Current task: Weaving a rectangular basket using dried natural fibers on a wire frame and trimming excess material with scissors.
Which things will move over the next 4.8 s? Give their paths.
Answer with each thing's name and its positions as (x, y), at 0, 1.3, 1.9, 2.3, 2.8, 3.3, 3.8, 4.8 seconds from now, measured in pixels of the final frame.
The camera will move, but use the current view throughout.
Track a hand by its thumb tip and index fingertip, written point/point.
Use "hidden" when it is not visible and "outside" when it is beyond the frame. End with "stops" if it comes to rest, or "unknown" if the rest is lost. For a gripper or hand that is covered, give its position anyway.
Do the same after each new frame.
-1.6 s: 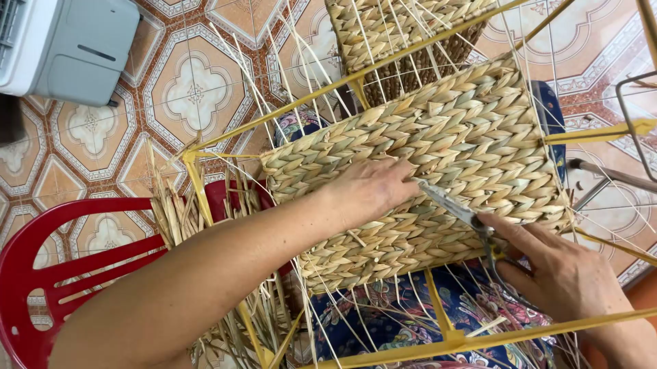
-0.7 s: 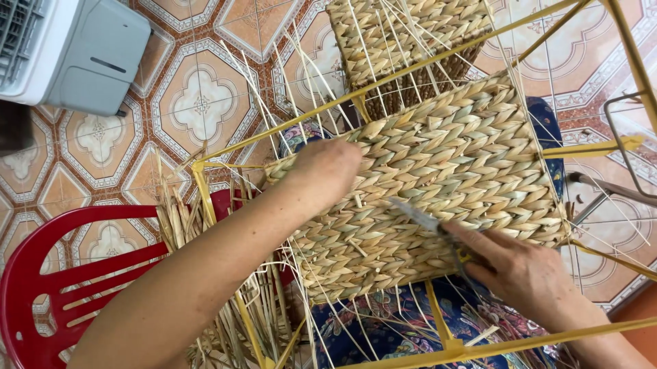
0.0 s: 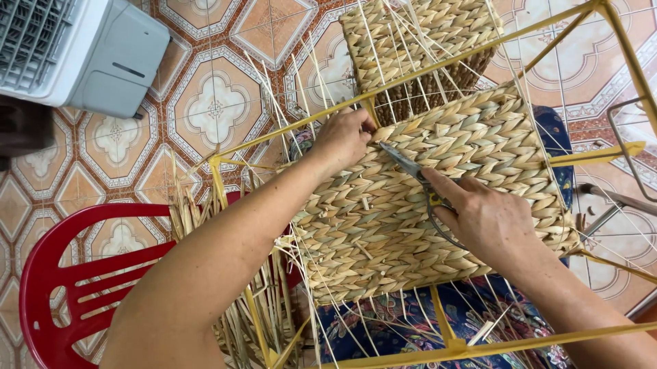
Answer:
metal scissors with dark handles: (423, 179) (557, 274) (593, 338) (556, 322) (521, 290) (562, 318) (595, 308) (589, 297)
left hand: (366, 136)/(370, 134) (353, 148)/(358, 140) (476, 239)/(482, 245) (463, 236)/(464, 229) (458, 241)/(455, 230) (500, 228)/(494, 222) (564, 233)/(562, 221) (562, 232)/(546, 229)
right hand: (434, 212)/(426, 164) (569, 324)/(571, 266) outside/(604, 331) outside/(558, 318) (540, 346)/(526, 284) (566, 366)/(575, 310) (590, 358)/(609, 307) (583, 341)/(606, 296)

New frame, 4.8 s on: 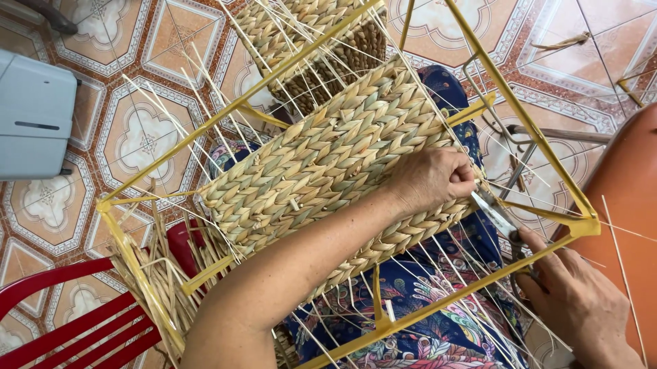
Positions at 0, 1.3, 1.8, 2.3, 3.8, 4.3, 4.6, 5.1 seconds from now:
yellow wire basket frame with woven base: (344, 182) (344, 182) (330, 182) outside (119, 12) (274, 80) (321, 108) (354, 120)
left hand: (472, 184)/(459, 185) (59, 260)/(50, 246) (206, 312)/(164, 265) (30, 360)/outside outside outside (142, 349)/(88, 293) (147, 255)/(120, 198)

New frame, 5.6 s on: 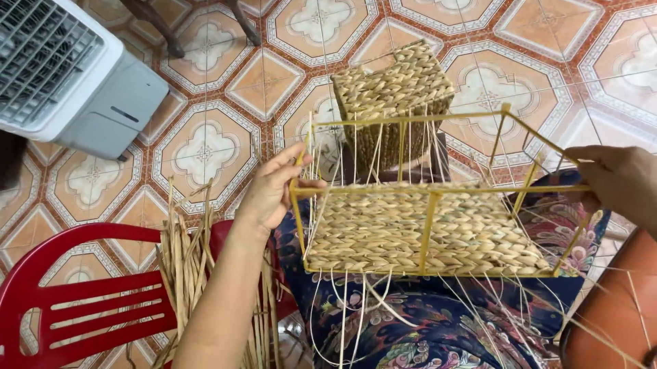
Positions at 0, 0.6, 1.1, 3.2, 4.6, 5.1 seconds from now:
yellow wire basket frame with woven base: (429, 205) (432, 175) (426, 171) (413, 174) stops
long dried fiber strip: hidden hidden hidden hidden (151, 292) (351, 250)
left hand: (297, 167)/(301, 143) (311, 149)/(317, 150) (341, 232)/(335, 194) (282, 291)/(252, 277) (158, 284)/(168, 281) (335, 261)/(337, 243)
right hand: (585, 162)/(573, 152) (519, 113)/(514, 125) (526, 96)/(526, 101) (523, 267)/(505, 258) (406, 299)/(390, 284) (360, 250)/(361, 232)

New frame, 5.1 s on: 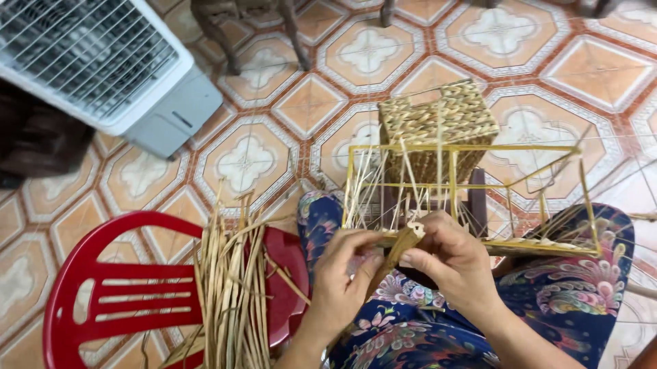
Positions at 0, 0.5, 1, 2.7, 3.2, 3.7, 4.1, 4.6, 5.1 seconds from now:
long dried fiber strip: (395, 254) (424, 233) (425, 239) (470, 250) (299, 243) (354, 268) (382, 253) (486, 288) (509, 303)
left hand: (380, 261)/(383, 244) (423, 243)/(412, 236) (429, 247)/(418, 244) (237, 222)/(245, 220) (160, 211)/(172, 212) (265, 202)/(266, 202) (303, 210)/(302, 209) (393, 241)/(396, 230) (511, 269)/(513, 253)
right hand: (402, 256)/(405, 239) (433, 245)/(439, 227) (431, 243)/(438, 238) unknown

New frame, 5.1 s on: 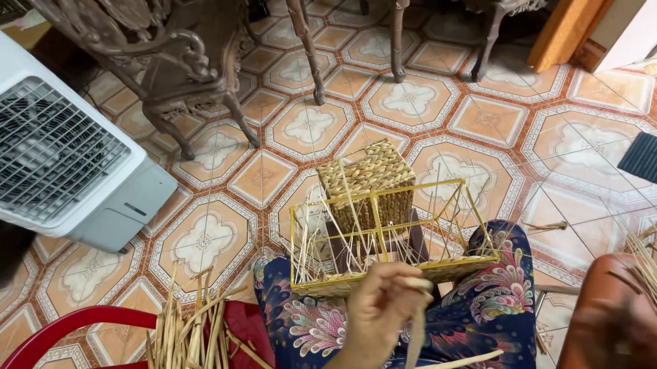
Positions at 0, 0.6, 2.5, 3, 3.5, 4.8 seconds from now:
yellow wire basket frame with woven base: (388, 239) (388, 239) (388, 239) (388, 239) (388, 239) (372, 229)
metal scissors with dark handles: (621, 323) (478, 242) hidden hidden hidden hidden
long dried fiber strip: (418, 323) (434, 318) (353, 317) (402, 327) (418, 333) (346, 324)
left hand: (414, 292)/(414, 277) (441, 312)/(433, 304) (337, 329)/(352, 311) (347, 312)/(351, 314) (318, 321)/(320, 323) (284, 277)/(296, 259)
right hand: (607, 344)/(610, 312) (449, 270)/(459, 233) unknown

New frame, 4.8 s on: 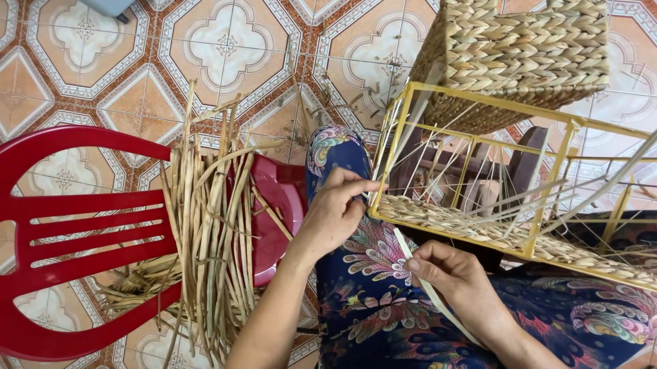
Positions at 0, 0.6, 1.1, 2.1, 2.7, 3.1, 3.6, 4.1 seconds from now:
yellow wire basket frame with woven base: (529, 190) (523, 189) (520, 188) (532, 187) (533, 180) (551, 173) (544, 183) (541, 179)
long dried fiber strip: (431, 292) (418, 287) (414, 280) (414, 265) (380, 273) (379, 246) (411, 22) (417, 46)
left hand: (358, 202)/(381, 184) (386, 223)/(385, 213) (380, 223)/(382, 211) (359, 189)/(366, 192) (368, 205)/(372, 196) (368, 207)/(372, 199) (375, 206)/(379, 195) (372, 204)/(375, 195)
right hand: (412, 262)/(411, 272) (404, 259)/(408, 275) (398, 248)/(400, 262) (403, 243)/(394, 246) (397, 340)/(382, 310) (392, 164)/(350, 139) outside outside

